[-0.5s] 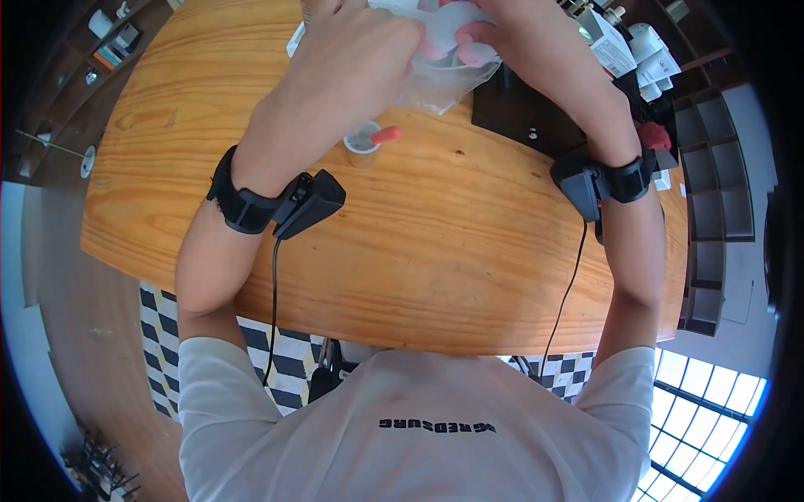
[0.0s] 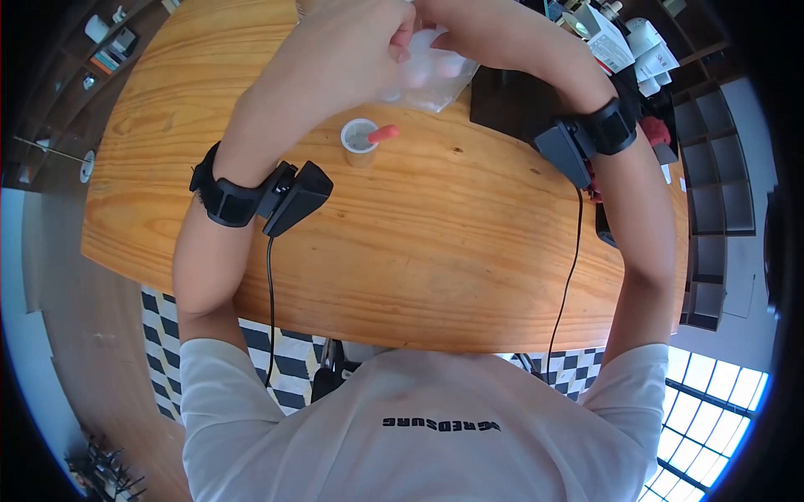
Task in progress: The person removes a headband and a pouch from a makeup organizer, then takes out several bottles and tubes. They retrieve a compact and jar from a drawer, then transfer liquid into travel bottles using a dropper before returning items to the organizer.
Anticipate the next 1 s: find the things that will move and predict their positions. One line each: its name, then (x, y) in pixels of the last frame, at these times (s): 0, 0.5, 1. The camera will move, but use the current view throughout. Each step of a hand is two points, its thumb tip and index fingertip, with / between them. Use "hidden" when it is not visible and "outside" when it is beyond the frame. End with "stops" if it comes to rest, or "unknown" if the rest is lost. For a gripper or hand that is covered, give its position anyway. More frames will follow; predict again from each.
translucent travel bottles with pink caps: (431, 59) (424, 82) (424, 82)
left hand: (404, 52)/(393, 44) (395, 42)/(387, 37) (326, 19)/outside
right hand: (440, 31)/(418, 29) (445, 29)/(437, 31) (464, 30)/(454, 1)

